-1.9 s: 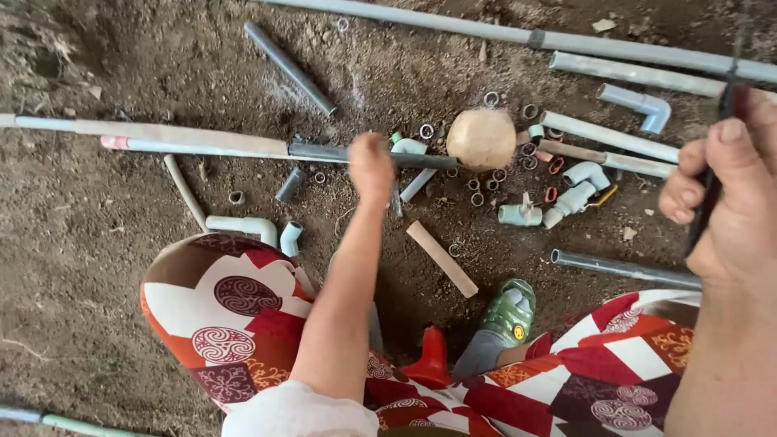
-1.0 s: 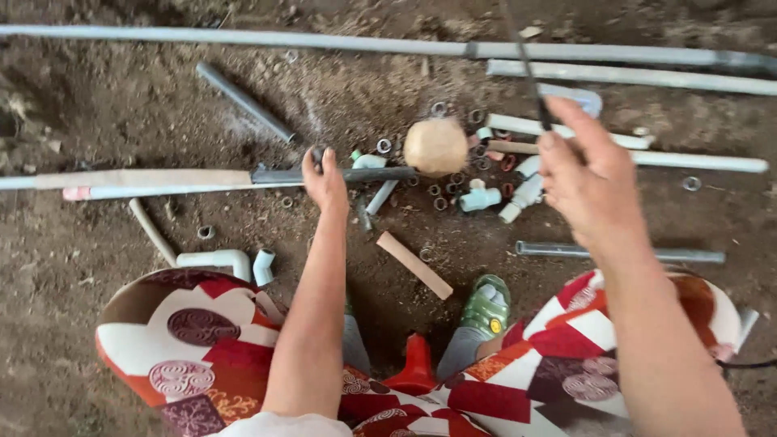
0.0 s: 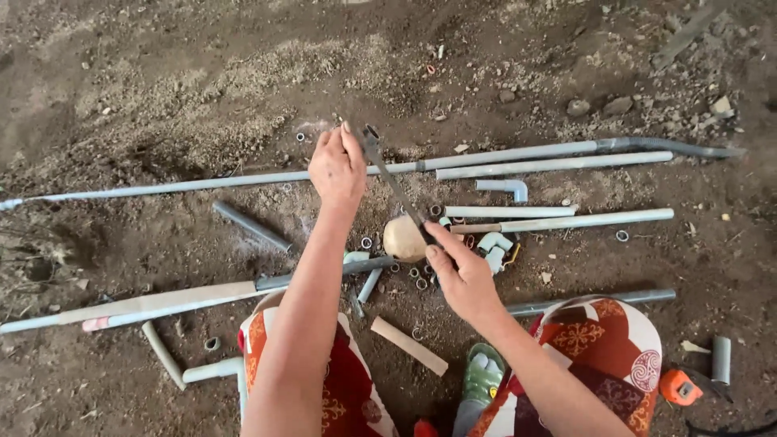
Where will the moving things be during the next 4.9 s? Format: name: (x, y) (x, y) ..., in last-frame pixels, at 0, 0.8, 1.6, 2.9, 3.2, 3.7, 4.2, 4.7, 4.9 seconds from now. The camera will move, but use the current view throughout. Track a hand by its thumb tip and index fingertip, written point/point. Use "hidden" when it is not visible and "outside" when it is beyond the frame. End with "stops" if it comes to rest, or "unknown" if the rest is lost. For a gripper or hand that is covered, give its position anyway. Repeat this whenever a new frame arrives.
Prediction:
short dark gray PVC pipe piece: (361, 140) (371, 146) (373, 143) (403, 164) (396, 160) (400, 160) (376, 152) (385, 158) (403, 168)
hacksaw blade with black handle: (403, 198) (406, 199) (407, 199) (412, 171) (414, 181) (411, 176) (401, 200) (408, 194) (410, 166)
left hand: (344, 128)/(353, 144) (358, 133)/(365, 147) (361, 130)/(364, 145) (395, 148)/(390, 166) (385, 142)/(385, 161) (392, 145)/(389, 160) (362, 138)/(362, 157) (374, 141)/(374, 161) (395, 150)/(393, 169)
right hand: (432, 248)/(423, 224) (428, 238)/(424, 220) (435, 248)/(430, 226) (436, 226)/(429, 210) (432, 220)/(428, 207) (431, 222)/(428, 205) (426, 241)/(421, 224) (431, 238)/(425, 221) (434, 221)/(429, 206)

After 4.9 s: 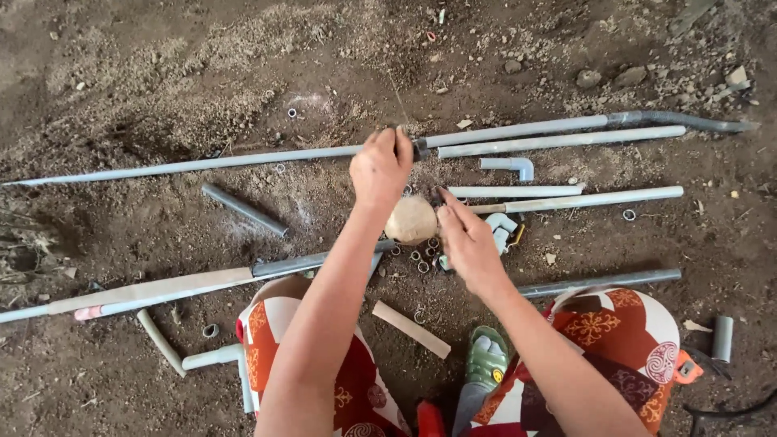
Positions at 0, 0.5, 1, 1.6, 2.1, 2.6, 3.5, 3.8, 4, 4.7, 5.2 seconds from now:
short dark gray PVC pipe piece: (410, 152) (398, 144) (397, 142) (385, 133) (393, 141) (375, 132) (423, 154) (425, 161) (423, 160) (392, 138) (387, 140)
hacksaw blade with black handle: (418, 148) (417, 176) (417, 175) (417, 179) (414, 173) (409, 184) (426, 146) (427, 148) (426, 149) (416, 185) (413, 190)
left hand: (401, 130)/(398, 150) (384, 124)/(388, 142) (381, 126)/(381, 144) (365, 115)/(370, 137) (379, 129)/(380, 143) (356, 112)/(361, 137) (411, 135)/(410, 154) (414, 140)/(407, 160) (412, 139)/(404, 160) (377, 124)/(375, 141) (369, 122)/(375, 144)
right hand: (445, 210)/(439, 193) (436, 221)/(433, 206) (437, 220)/(432, 205) (446, 228)/(436, 210) (441, 225)/(433, 205) (438, 234)/(430, 213) (447, 207)/(446, 192) (451, 214)/(445, 197) (449, 215)/(442, 196) (434, 231)/(430, 214) (431, 240)/(428, 220)

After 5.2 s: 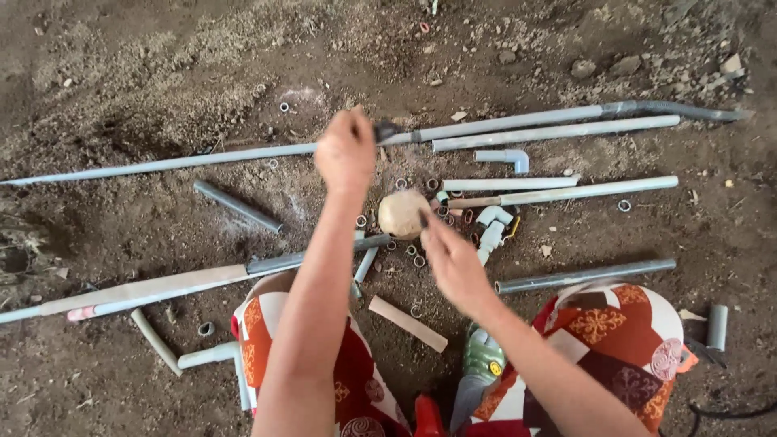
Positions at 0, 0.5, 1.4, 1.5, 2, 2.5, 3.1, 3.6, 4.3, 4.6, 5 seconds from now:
short dark gray PVC pipe piece: (378, 131) (410, 147) (411, 154) (415, 157) (410, 148) (387, 123) (378, 121) (378, 123) (368, 124) (392, 133) (377, 127)
hacksaw blade with black handle: (404, 182) (415, 140) (449, 141) (442, 141) (450, 140) (419, 170) (410, 169) (411, 170) (404, 179) (410, 153) (407, 171)
left hand: (358, 112)/(365, 135) (398, 126)/(390, 149) (409, 139)/(409, 138) (404, 138)/(405, 133) (419, 133)/(416, 142) (382, 105)/(388, 131) (369, 102)/(377, 126) (365, 105)/(369, 128) (349, 105)/(362, 131) (376, 116)/(380, 136) (362, 109)/(369, 129)
right hand: (423, 233)/(420, 212) (441, 211)/(438, 194) (470, 202)/(462, 183) (467, 204)/(459, 187) (473, 202)/(466, 186) (449, 224)/(443, 199) (439, 221)/(434, 199) (436, 221)/(432, 196) (433, 234)/(430, 210) (436, 207)/(432, 186) (431, 223)/(427, 200)

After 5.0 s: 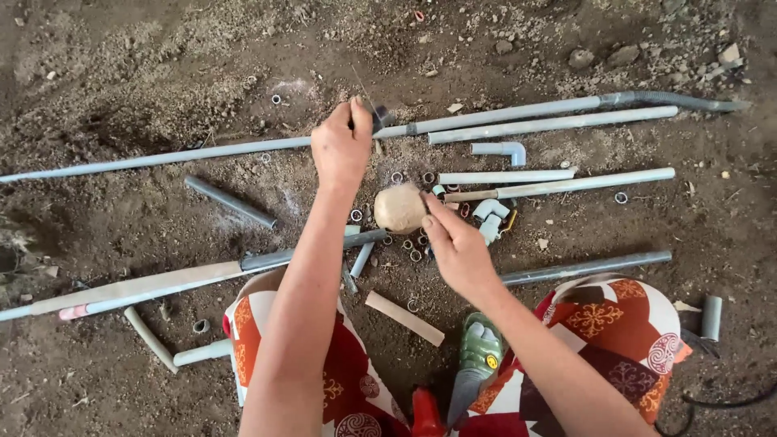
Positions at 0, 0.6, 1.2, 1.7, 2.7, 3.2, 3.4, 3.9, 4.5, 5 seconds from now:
short dark gray PVC pipe piece: (371, 120) (379, 119) (412, 139) (399, 191) (401, 199) stops
hacksaw blade with black handle: (403, 166) (412, 157) (420, 143) (448, 177) (421, 223) (417, 227) (417, 228) (413, 214) (413, 213) (405, 194)
left hand: (356, 102)/(363, 122) (365, 103)/(370, 122) (396, 121)/(399, 143) (409, 204)/(394, 185) (395, 206)/(393, 195) (398, 203)/(395, 207) stops
right hand: (428, 220)/(424, 196) (440, 215)/(436, 190) (447, 197)/(442, 173) (461, 241)/(467, 221) (440, 258)/(437, 252) (439, 262)/(439, 257) (438, 266)/(439, 261) (431, 250)/(431, 244) (427, 247)/(427, 240) (414, 217)/(412, 211)

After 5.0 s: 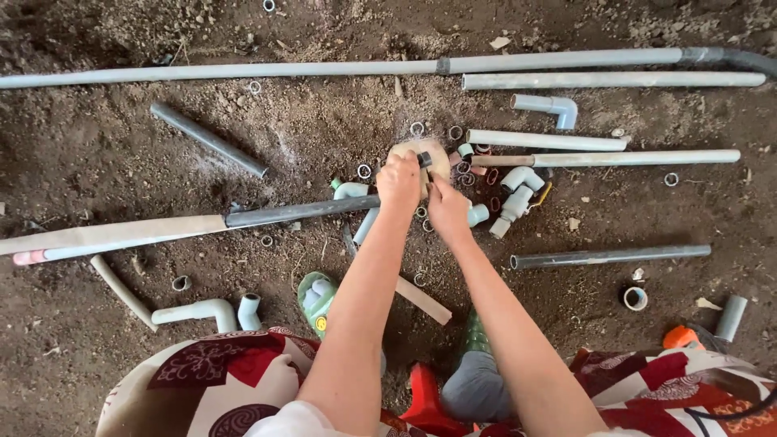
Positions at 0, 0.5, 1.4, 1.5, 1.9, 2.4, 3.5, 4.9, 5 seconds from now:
hacksaw blade with black handle: (424, 155) (435, 190) (435, 190) (432, 175) (425, 162) (434, 195) (425, 172) (430, 193) (433, 201)
left hand: (409, 154)/(404, 163) (409, 155)/(405, 162) (409, 160)/(405, 159) (409, 160)/(405, 160) (405, 159)/(405, 165) (409, 160)/(404, 163) (402, 173)/(394, 175) stops
right hand: (433, 187)/(431, 176) (451, 240)/(452, 226) (450, 237)/(453, 223) (443, 211)/(443, 198) (431, 191)/(430, 178) (454, 234)/(449, 226) (437, 194)/(437, 186) (444, 234)/(444, 220) (449, 250)/(450, 236)

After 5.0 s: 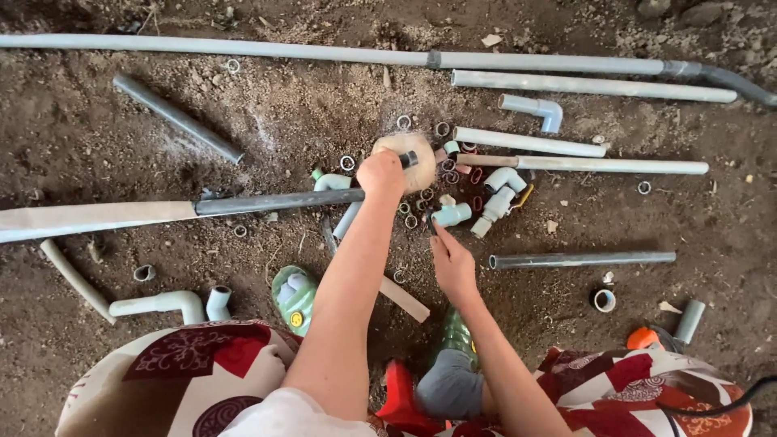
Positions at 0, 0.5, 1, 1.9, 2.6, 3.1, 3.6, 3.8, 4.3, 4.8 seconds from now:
hacksaw blade with black handle: (421, 192) (410, 152) (419, 188) (419, 193) (417, 185) (414, 181) (413, 155) (414, 155) (416, 173) (412, 161)
right hand: (436, 240)/(436, 227) (418, 175)/(418, 167) (434, 234)/(435, 221) (434, 238)/(436, 224) (427, 226)/(429, 212) (420, 221)/(423, 207) (424, 180)/(422, 173) (423, 186)/(423, 174) (421, 214)/(425, 198) (417, 195)/(422, 185)

